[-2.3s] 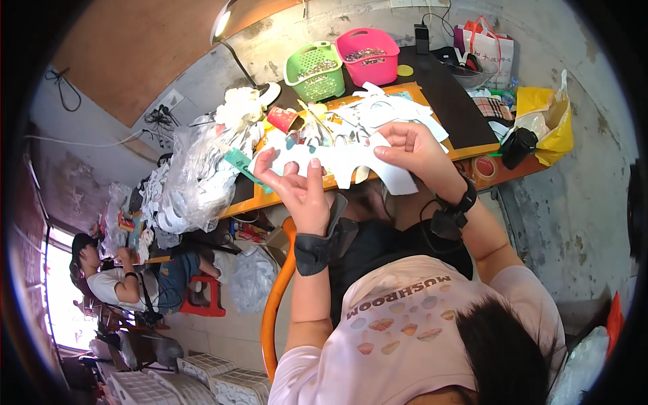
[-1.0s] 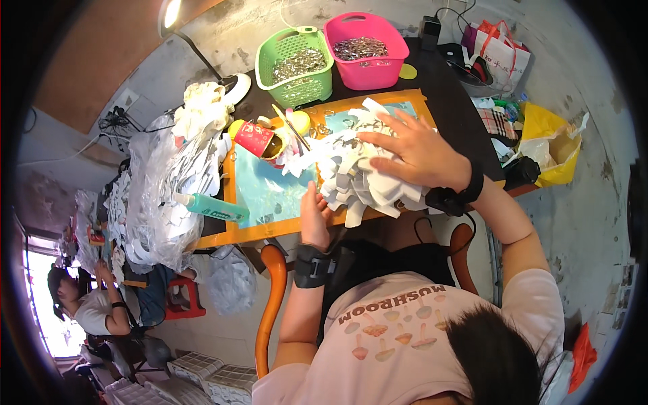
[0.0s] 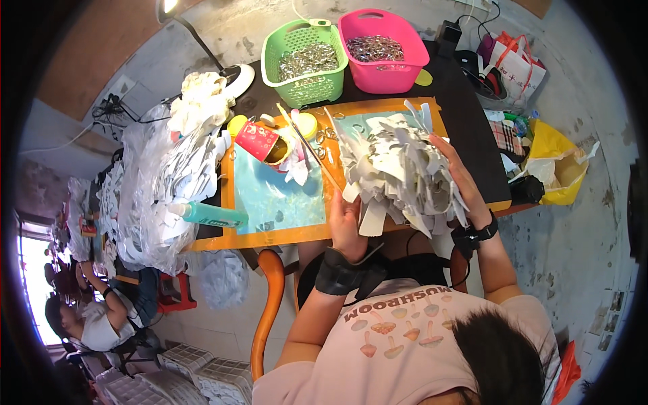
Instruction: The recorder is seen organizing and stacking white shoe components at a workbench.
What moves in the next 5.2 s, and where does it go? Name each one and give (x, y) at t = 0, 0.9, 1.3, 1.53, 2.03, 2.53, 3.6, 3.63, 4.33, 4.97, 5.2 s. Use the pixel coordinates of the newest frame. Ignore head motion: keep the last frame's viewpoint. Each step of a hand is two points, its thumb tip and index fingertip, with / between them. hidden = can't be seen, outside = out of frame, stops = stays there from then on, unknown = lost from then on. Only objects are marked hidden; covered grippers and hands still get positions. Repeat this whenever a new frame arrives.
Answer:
stack of white shoe components: (400, 174) (415, 168) (401, 172) (406, 170) (432, 158) (475, 81) (456, 66) (457, 68) (403, 85) (405, 98) (416, 96)
plaid pouch: (507, 140) (507, 140) (507, 140) (507, 140) (507, 140) (507, 140) (507, 140) (507, 140) (487, 130) (521, 76) (489, 86)
left hand: (336, 191)/(358, 179) (339, 165)/(358, 154) (329, 186)/(352, 168) (340, 182)/(364, 161) (384, 150)/(398, 134) (401, 77)/(445, 69) (417, 92)/(425, 74) (423, 95)/(425, 75) (397, 139)/(384, 115) (392, 144)/(376, 120) (395, 141)/(382, 119)
right hand: (451, 166)/(433, 139) (438, 174)/(433, 142) (435, 159)/(421, 133) (443, 143)/(424, 124) (465, 145)/(450, 123) (497, 43)/(479, 23) (574, 55)/(550, 28) (572, 56)/(550, 35) (507, 127)/(506, 125) (548, 77)/(543, 73) (530, 72)/(525, 70)

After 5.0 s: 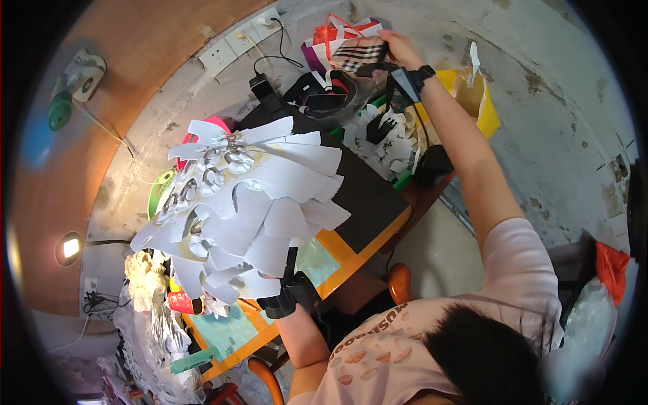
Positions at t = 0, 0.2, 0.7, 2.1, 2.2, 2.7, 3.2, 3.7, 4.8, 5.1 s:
stack of white shoe components: (243, 208) (250, 198) (309, 166) (312, 168) (309, 170) (302, 170) (306, 176) stops
plaid pouch: (359, 56) (339, 94) (357, 74) (357, 74) (357, 74) (357, 74) (357, 74) hidden hidden hidden
left hand: (258, 253)/(243, 234) (257, 250)/(248, 229) (271, 205)/(293, 169) (277, 198)/(285, 160) (274, 202)/(282, 164) (275, 205)/(281, 169) (283, 202)/(294, 168) (267, 207)/(280, 171) stops
right hand: (380, 32)/(374, 32) (356, 48)/(356, 47) (349, 113)/(320, 103) (343, 122)/(315, 111) (340, 124)/(312, 115) (337, 128)/(310, 119) (345, 147)/(315, 130) (335, 143)/(305, 131) (336, 142)/(307, 133) unknown

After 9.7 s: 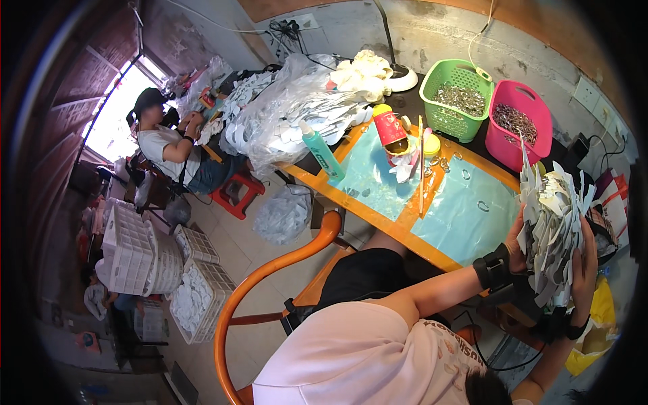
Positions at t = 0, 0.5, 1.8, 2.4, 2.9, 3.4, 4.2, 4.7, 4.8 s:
stack of white shoe components: (553, 231) (547, 227) (550, 212) (547, 219) stops
white scalloped strip with metal rings: hidden hidden hidden hidden (534, 219) (471, 243) (456, 237) (478, 253) (480, 254)
left hand: (518, 206)/(548, 208) (509, 214)/(540, 218) (524, 197)/(517, 190) (519, 202)/(516, 192) (518, 207)/(517, 195) (452, 216)/(454, 203) (466, 264)/(478, 254) (464, 257)/(483, 247) (468, 256)/(485, 245)
right hand: (578, 254)/(583, 222) (567, 251)/(576, 221) (541, 239)/(560, 222) (546, 242)/(553, 238) (548, 248)/(559, 237) (491, 258)/(496, 252) (483, 268)/(484, 256) (518, 281)/(523, 271) (535, 286)/(545, 273)

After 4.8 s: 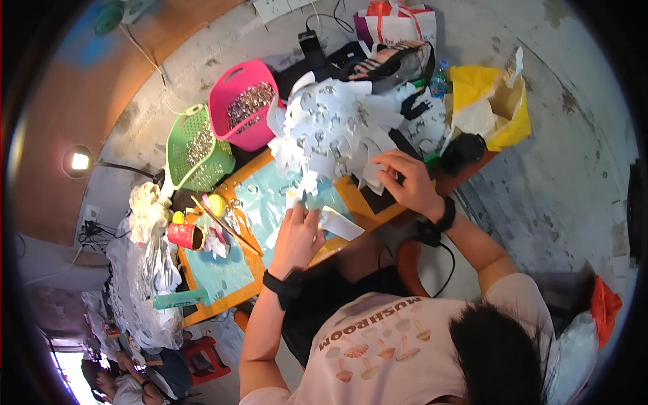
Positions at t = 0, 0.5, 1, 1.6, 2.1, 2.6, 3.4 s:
stack of white shoe components: (332, 130) (332, 130) (329, 132) (356, 111) (364, 111) (342, 118) (436, 78)
left hand: (318, 233)/(319, 211) (304, 119)/(296, 110) (273, 121)/(295, 127) (318, 112)/(324, 110) (350, 120)/(327, 117) (325, 121)/(329, 121) (402, 75)/(417, 72)
right hand: (385, 178)/(378, 161) (369, 113)/(363, 85) (326, 138)/(316, 106) (383, 90)/(371, 85) (389, 96)/(377, 86) (362, 92)/(349, 84) (453, 97)/(456, 66)

